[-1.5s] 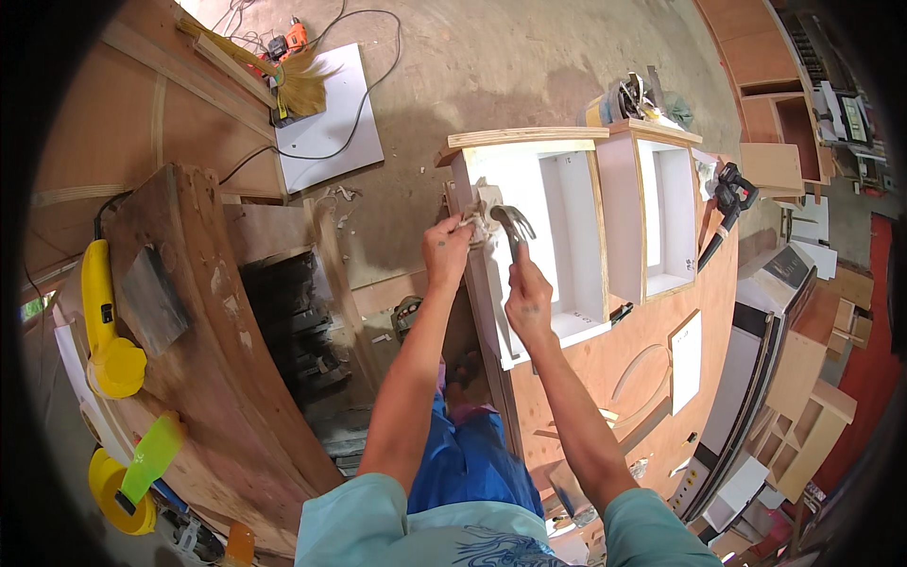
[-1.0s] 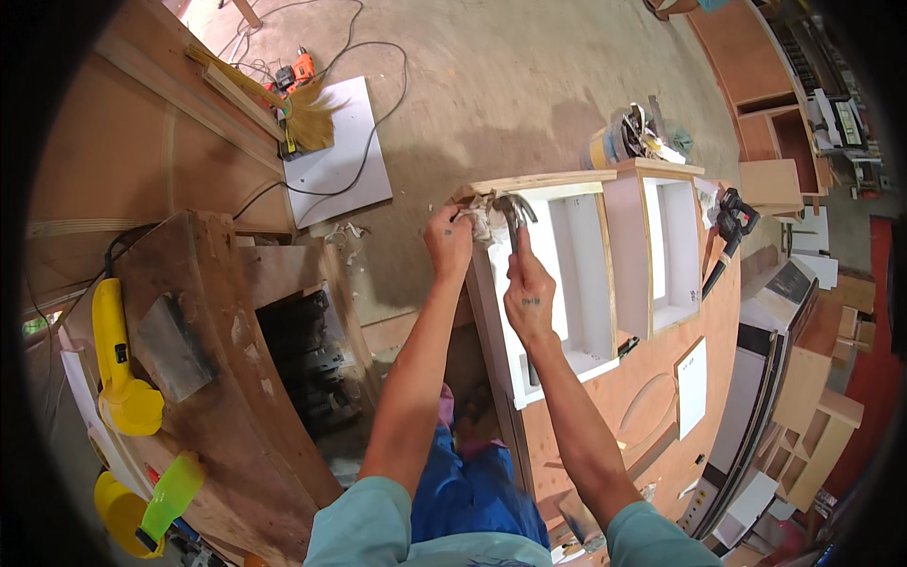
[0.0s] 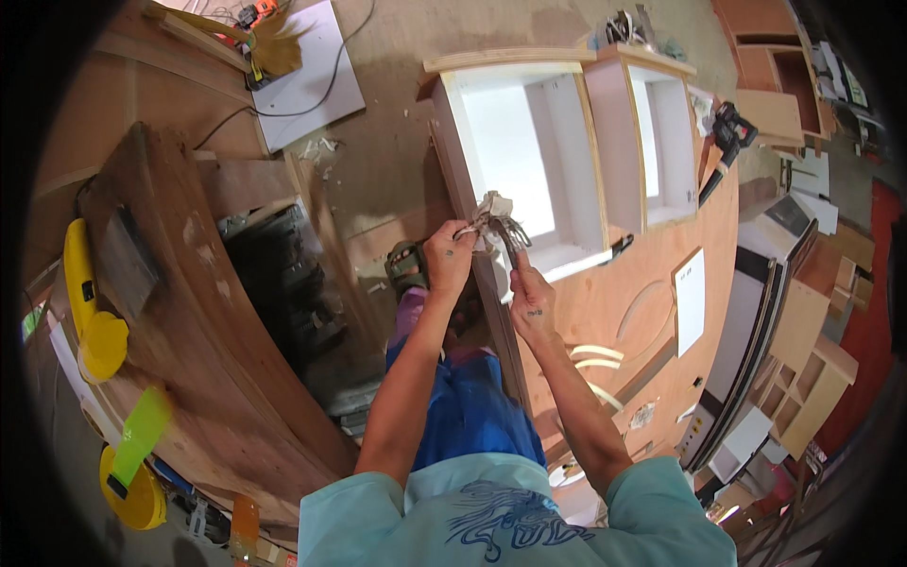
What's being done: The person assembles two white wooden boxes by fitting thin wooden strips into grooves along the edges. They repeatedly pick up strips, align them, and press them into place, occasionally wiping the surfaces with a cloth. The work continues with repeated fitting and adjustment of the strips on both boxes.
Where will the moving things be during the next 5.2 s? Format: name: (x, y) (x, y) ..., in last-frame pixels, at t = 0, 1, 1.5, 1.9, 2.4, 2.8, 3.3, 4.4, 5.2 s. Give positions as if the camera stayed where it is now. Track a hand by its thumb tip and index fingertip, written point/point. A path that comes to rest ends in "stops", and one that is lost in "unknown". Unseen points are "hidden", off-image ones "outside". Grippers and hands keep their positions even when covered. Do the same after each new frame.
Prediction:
metal claw hammer: (514, 255) (574, 307) (579, 316) stops
crumpled beige cloth: (488, 220) (482, 360) (482, 339) (473, 268) (473, 252) (443, 118) (446, 118) (473, 248) (505, 381)
left hand: (470, 232)/(467, 223) (464, 363)/(464, 354) (462, 340)/(470, 329) (454, 190)/(443, 187) (453, 176)/(448, 185) (406, 212)/(405, 226) (402, 220)/(408, 229) (417, 203)/(443, 217) (461, 266)/(474, 254)
right hand: (514, 277)/(516, 247) (560, 311)/(575, 301) (491, 348)/(504, 323) (481, 280)/(484, 264) (478, 255)/(486, 237) (449, 120)/(453, 95) (460, 128)/(464, 102) (496, 243)/(487, 228) (509, 378)/(513, 366)

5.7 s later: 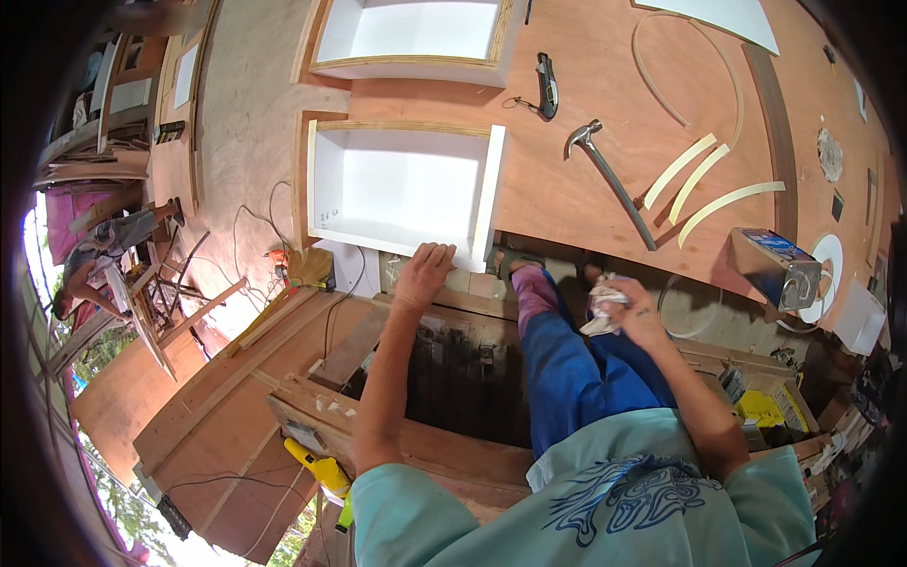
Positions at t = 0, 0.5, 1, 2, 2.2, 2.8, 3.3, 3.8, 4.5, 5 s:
crumpled beige cloth: (605, 306) (530, 294) (486, 257) (530, 139) (527, 141) (502, 221) (561, 135) (588, 180) stops
cream edging strip with yellow tip: (727, 198) (727, 198) (727, 198) (727, 198) (727, 198) (727, 198) (727, 198) (727, 198) (729, 199) (532, 90)
left hand: (449, 269)/(453, 247) (541, 320)/(541, 300) (463, 272)/(473, 278) (485, 251)/(493, 267) (484, 248)/(494, 262) (478, 253)/(486, 266) (447, 260)/(455, 271) (439, 281)/(439, 289) (564, 264)/(556, 278) (516, 146)/(527, 129)
right hand: (603, 306)/(603, 285) (526, 302)/(522, 283) (491, 272)/(485, 247) (556, 117)/(540, 107) (558, 121)/(542, 109) (519, 218)/(506, 210) (565, 131)/(566, 115) (648, 188)/(654, 178) (696, 230)/(692, 217) (593, 156)/(570, 130)

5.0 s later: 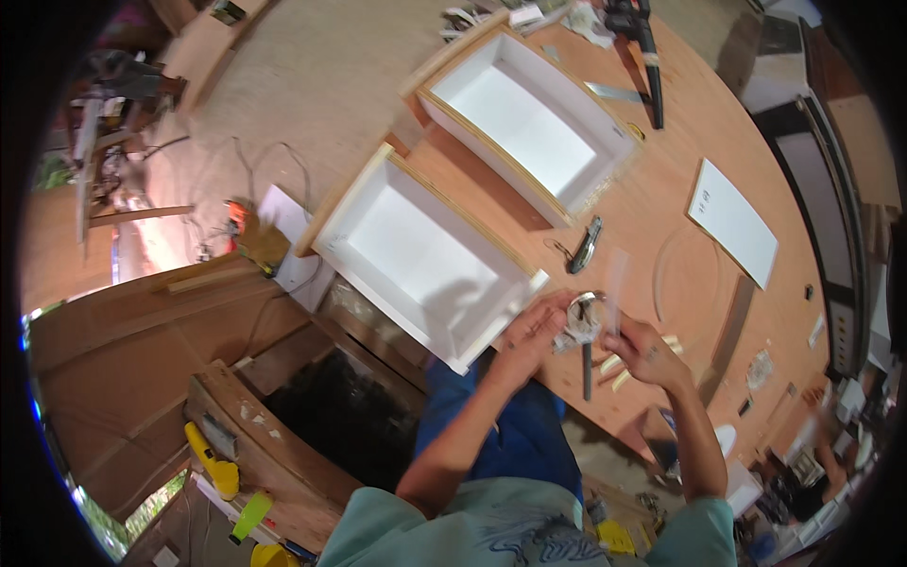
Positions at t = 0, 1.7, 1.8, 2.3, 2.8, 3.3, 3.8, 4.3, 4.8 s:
cream edging strip with yellow tip: (615, 301) (669, 453) (650, 487) (595, 543) (459, 321) (430, 187) (426, 176) (420, 159) (439, 171)
left hand: (563, 312)/(572, 297) (607, 498)/(639, 422) (609, 531)/(654, 496) outside (424, 278)/(435, 233) (414, 182)/(413, 176) (404, 176)/(404, 178) (386, 175)/(381, 161) (379, 179)/(394, 161)
right hand: (605, 342)/(599, 313) (734, 365)/(716, 345) (681, 373)/(653, 363) (634, 415)/(621, 395) (524, 340)/(533, 297) (467, 228)/(474, 200) (461, 218)/(470, 197) (448, 221)/(461, 202) (434, 226)/(448, 208)

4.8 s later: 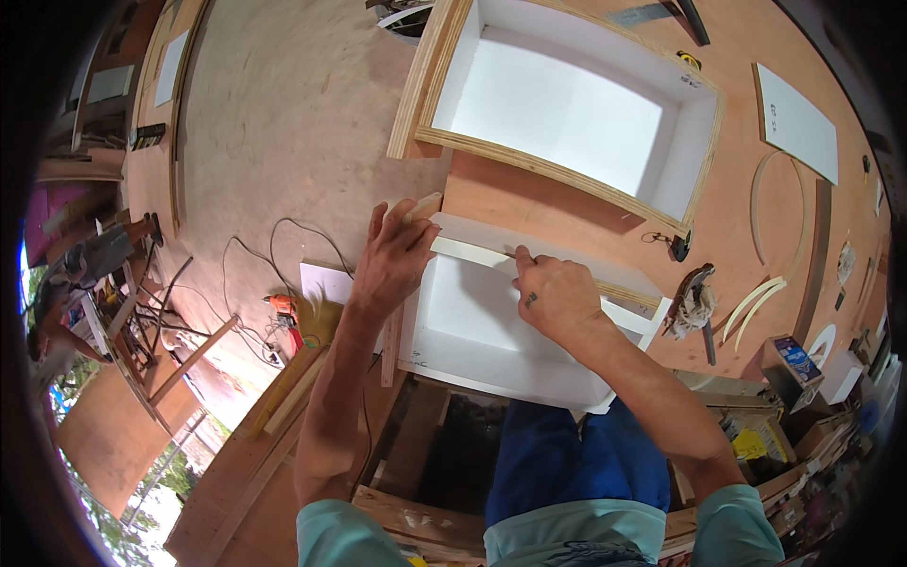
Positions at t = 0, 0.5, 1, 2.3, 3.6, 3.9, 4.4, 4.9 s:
cream edging strip with yellow tip: (524, 269) (519, 272) (520, 267) (676, 335) (698, 400) (654, 372) (651, 411) (636, 387)
left hand: (427, 256)/(435, 230) (413, 252)/(409, 225) (415, 251)/(422, 222) (568, 394)/(563, 381) (681, 423)/(688, 384) (604, 381)/(582, 339) (584, 421)/(556, 402) (560, 379)/(521, 379)
right hand: (523, 288)/(526, 254) (521, 289)/(523, 255) (522, 288)/(524, 251) (705, 296)/(688, 261) (687, 401)/(715, 374) (657, 373)/(669, 338) (655, 410)/(670, 367) (648, 394)/(660, 356)

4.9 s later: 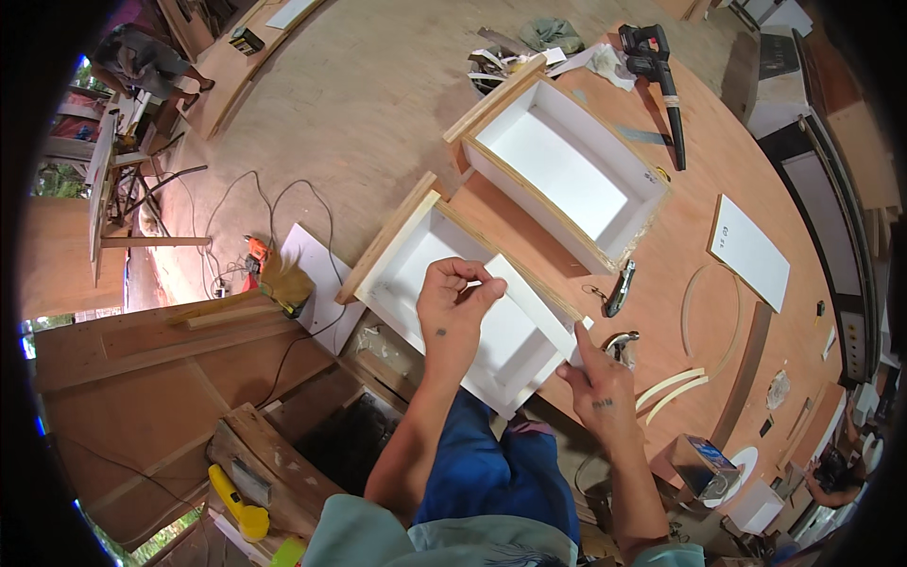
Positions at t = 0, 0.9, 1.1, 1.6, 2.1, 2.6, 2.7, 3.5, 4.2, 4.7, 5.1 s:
cream edging strip with yellow tip: (556, 330) (497, 257) (490, 255) (488, 267) (484, 271) (485, 270) (484, 270) (482, 262) (490, 264) (494, 267) (496, 269)
left hand: (502, 284)/(474, 272) (446, 225)/(437, 228) (431, 221)/(429, 205) (428, 222)/(443, 208) (430, 221)/(441, 208) (436, 213)/(432, 215) (433, 215)/(431, 214) (421, 211)/(431, 199) (442, 229)/(452, 220) (454, 238)/(462, 233) (450, 244)/(460, 234)
right hand: (563, 367)/(579, 323) (494, 267)/(506, 246) (491, 270)/(501, 246) (477, 273)/(490, 247) (471, 274)/(482, 252) (472, 271)/(483, 253) (472, 270)/(482, 254) (473, 267)/(483, 248) (478, 263)/(483, 253) stops

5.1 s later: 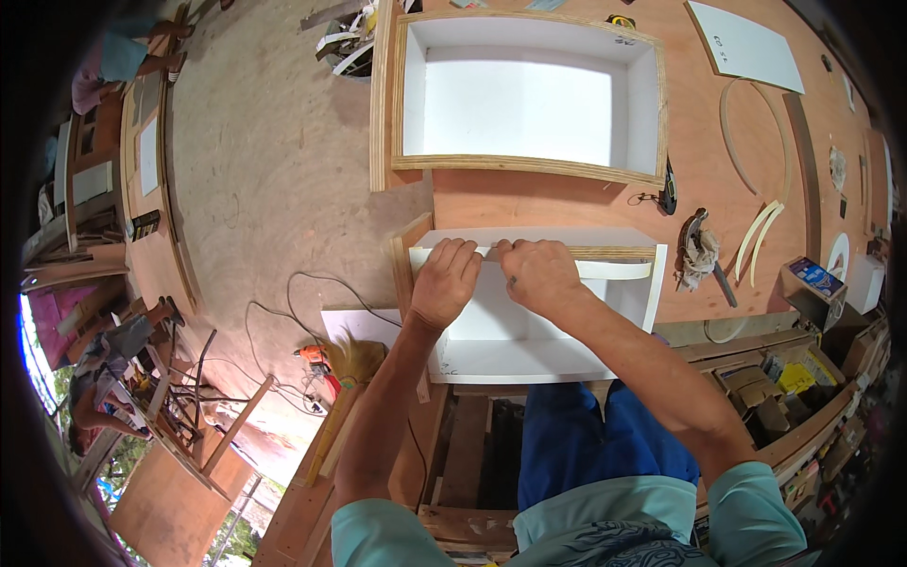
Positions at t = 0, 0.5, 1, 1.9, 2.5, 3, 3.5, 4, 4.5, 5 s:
cream edging strip with yellow tip: (536, 262) (542, 261) (554, 261) (548, 256) (547, 256) (555, 256) stops
left hand: (472, 270)/(474, 255) (470, 270)/(472, 254) (430, 270)/(438, 247) (426, 263)/(420, 235) (413, 249)/(398, 248) (506, 272)/(510, 251) (526, 261)/(528, 253) (570, 261)/(572, 252) (581, 259)/(581, 251) (616, 263)/(618, 252)
right hand: (515, 269)/(515, 259) (557, 278)/(562, 258) (578, 280)/(579, 258) (582, 274)/(571, 247) (578, 273)/(575, 247) (635, 270)/(633, 253) (640, 261)/(637, 251) (657, 260)/(656, 249) (652, 254)/(659, 245) (649, 250)/(655, 242)

